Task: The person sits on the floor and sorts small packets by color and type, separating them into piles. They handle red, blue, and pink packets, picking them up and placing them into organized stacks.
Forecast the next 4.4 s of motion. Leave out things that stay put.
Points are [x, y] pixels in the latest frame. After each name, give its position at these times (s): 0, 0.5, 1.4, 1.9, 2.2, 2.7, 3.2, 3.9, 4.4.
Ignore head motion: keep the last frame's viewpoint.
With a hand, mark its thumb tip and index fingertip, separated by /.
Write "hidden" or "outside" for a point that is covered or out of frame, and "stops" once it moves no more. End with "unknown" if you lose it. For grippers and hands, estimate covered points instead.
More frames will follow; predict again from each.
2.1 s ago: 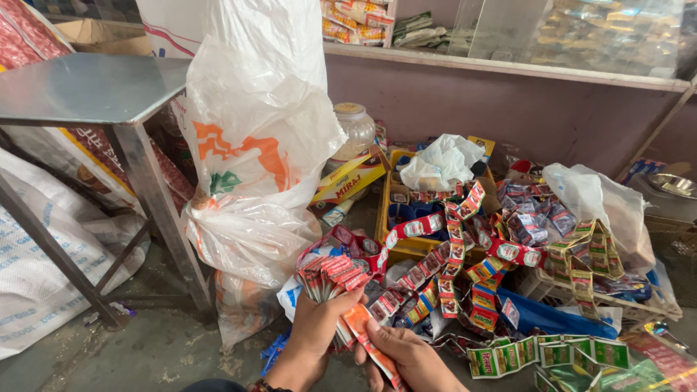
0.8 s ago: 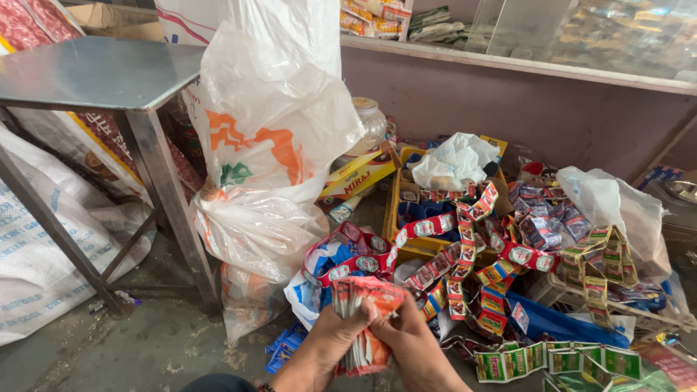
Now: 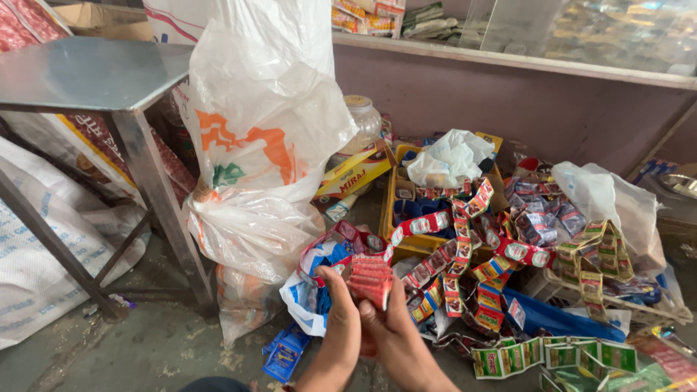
stack of orange-red sachets: [368, 285] [428, 275] [504, 276] [482, 278] [484, 277] [481, 269] [480, 274] [428, 372] [395, 375]
blue plastic container: [432, 209] [432, 209] [432, 209] [438, 215] [439, 209] [456, 186] [448, 260] outside outside
red sachet strip with white ovals: [423, 224] [423, 224] [467, 246] [448, 248] stops
left hand: [322, 272]/[374, 265] [387, 237]/[386, 233] [457, 246]/[463, 246] [428, 237]/[432, 236] [426, 235]/[427, 235] [441, 202]/[448, 200] [414, 315]/[438, 296] outside outside
right hand: [363, 305]/[369, 275] [421, 282]/[419, 262] [511, 271]/[498, 269] [484, 275]/[472, 267] [486, 273]/[475, 265] [485, 264]/[473, 255] [489, 265]/[472, 264] [431, 370]/[418, 347] outside/[400, 361]

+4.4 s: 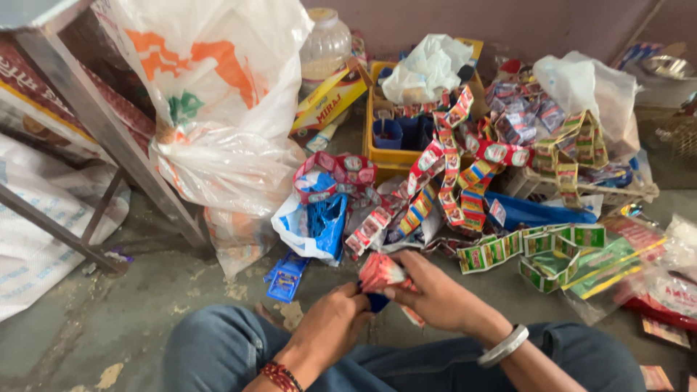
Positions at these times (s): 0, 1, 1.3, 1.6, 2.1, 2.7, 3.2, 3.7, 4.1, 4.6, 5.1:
stack of orange-red sachets: [384, 275] [379, 301] [379, 296] [378, 289] [382, 295] [362, 277] [360, 269] [358, 270] [357, 275] [356, 272] [399, 198]
blue plastic container: [375, 298] [376, 305] [379, 300] [379, 299] [375, 286] [357, 284] [360, 279] [361, 277] [360, 279] [360, 277] [381, 206]
left hand: [369, 319]/[368, 309] [358, 308]/[377, 289] [367, 308]/[370, 295] [391, 304]/[376, 267] [384, 308]/[373, 253] [367, 288]/[355, 263] [357, 286]/[342, 269] [370, 286]/[336, 252] [365, 292]/[334, 252] [364, 291]/[332, 260] [330, 199]/[326, 198]
right hand: [387, 294]/[388, 264] [396, 308]/[402, 294] [392, 303]/[402, 293] [403, 301]/[404, 293] [389, 313]/[379, 277] [367, 290]/[338, 252] [370, 274]/[351, 235] [368, 255]/[368, 247] [363, 263]/[358, 254] [367, 266]/[382, 236] [418, 203]/[425, 211]

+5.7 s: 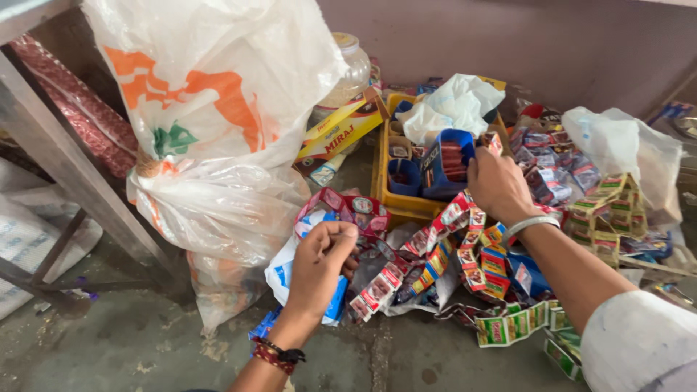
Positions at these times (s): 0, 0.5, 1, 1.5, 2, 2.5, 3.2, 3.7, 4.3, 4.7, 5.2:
stack of orange-red sachets: [452, 160] [429, 185] stops
blue plastic container: [448, 163] [435, 177] stops
pink and red sachet strip: [346, 210] [346, 210] [346, 210] [346, 210] [346, 210] [339, 228] [382, 267] [360, 310] [360, 295] [329, 253] [266, 245]
left hand: [349, 234]/[354, 236] [355, 232]/[356, 234] [361, 236]/[363, 240] [370, 240]/[370, 245] [324, 224]/[329, 227] [291, 203]/[327, 213] [395, 257]/[415, 259] [307, 285]/[324, 286] [330, 297]/[305, 275] [315, 217]/[338, 208] [161, 171]/[192, 208]
right hand: [472, 161]/[479, 166] [446, 168]/[460, 150] [426, 198]/[437, 188] [419, 213]/[434, 188] [370, 241]/[379, 209] [361, 254]/[355, 248] [417, 216]/[385, 230] [395, 269]/[398, 274] [378, 279]/[392, 270] [334, 254]/[326, 249] [274, 260]/[266, 299]

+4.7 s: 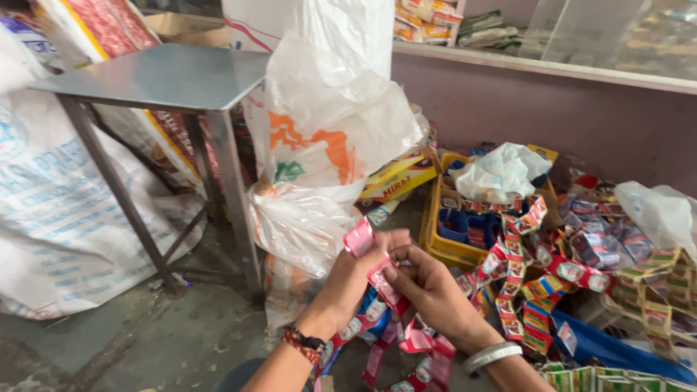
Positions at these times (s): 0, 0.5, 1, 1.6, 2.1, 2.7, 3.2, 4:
pink and red sachet strip: [383, 278] [331, 262] [323, 245] [375, 283] [333, 238] [327, 254] [389, 289] [370, 257]
left hand: [383, 238]/[399, 236] [302, 191]/[314, 216] [253, 175]/[280, 198] [227, 159]/[236, 175] [294, 165]/[311, 190] [287, 167]/[303, 191] [253, 160]/[255, 179] [373, 192]/[391, 216]
right hand: [392, 271]/[385, 268] [352, 263]/[343, 290] [349, 244]/[335, 274] [367, 248]/[357, 269] [349, 236]/[339, 273] [353, 255]/[343, 294] [400, 239]/[380, 259] [388, 249]/[363, 280]

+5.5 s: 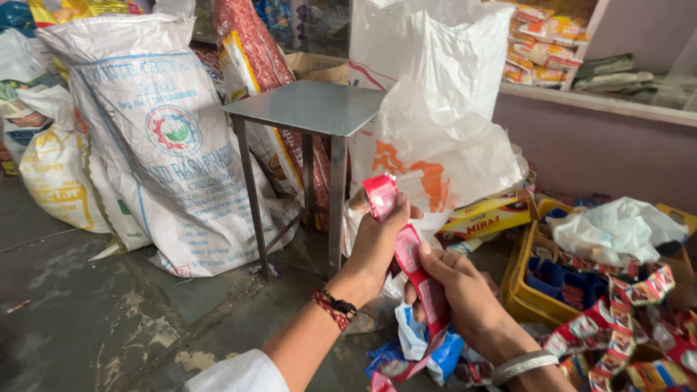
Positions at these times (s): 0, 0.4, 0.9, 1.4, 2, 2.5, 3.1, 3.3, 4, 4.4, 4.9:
pink and red sachet strip: [412, 256] [397, 277] [396, 312] [403, 294] [379, 295] [375, 293] [375, 289] [373, 297] [398, 311] [378, 289] [374, 294]
left hand: [405, 198]/[416, 209] [378, 217]/[388, 239] [327, 215]/[335, 240] [399, 264]/[401, 261] [372, 252]/[382, 266] [355, 243]/[361, 261] [370, 249]/[380, 262] [359, 244]/[369, 260] [364, 246]/[358, 250] [371, 247]/[366, 249] [359, 249]/[369, 264]
right hand: [426, 246]/[411, 274] [409, 273]/[400, 298] [400, 278]/[386, 301] [414, 270]/[398, 288] [389, 298]/[379, 325] [388, 293]/[375, 320] [388, 297]/[373, 321] [389, 295]/[375, 320] [410, 276]/[393, 286] [389, 294]/[382, 318] [383, 302]/[372, 329]

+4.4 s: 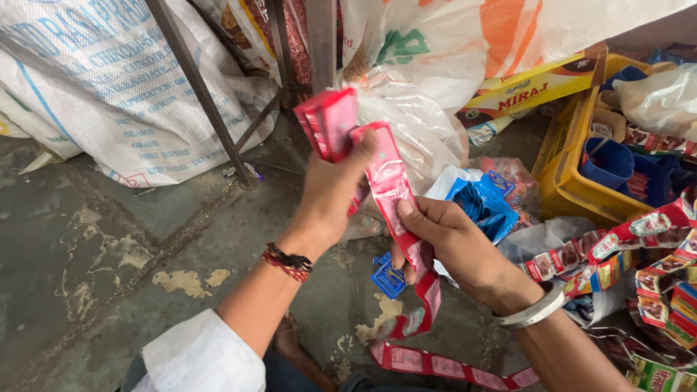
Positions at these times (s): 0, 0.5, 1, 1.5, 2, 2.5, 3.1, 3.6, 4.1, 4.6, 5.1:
pink and red sachet strip: [390, 196] [384, 202] [418, 231] [395, 199] [384, 203] [393, 210] [423, 197] [401, 192] [378, 204] [380, 198] [423, 206]
left hand: [380, 136]/[370, 139] [359, 138]/[375, 160] [337, 115]/[334, 134] [376, 136]/[378, 145] [349, 134]/[368, 162] [332, 122]/[343, 149] [430, 197]/[423, 178] [417, 179]/[400, 143] [342, 131]/[361, 154] [324, 132]/[343, 158] [400, 174]/[391, 162]
right hand: [406, 201]/[395, 231] [397, 213]/[382, 248] [422, 186]/[404, 210] [410, 199]/[393, 232] [402, 208]/[389, 243] [407, 192]/[386, 224] [451, 164]/[428, 172] [407, 199]/[387, 233] [397, 208]/[381, 244] [399, 199]/[384, 231] [437, 171]/[416, 186]

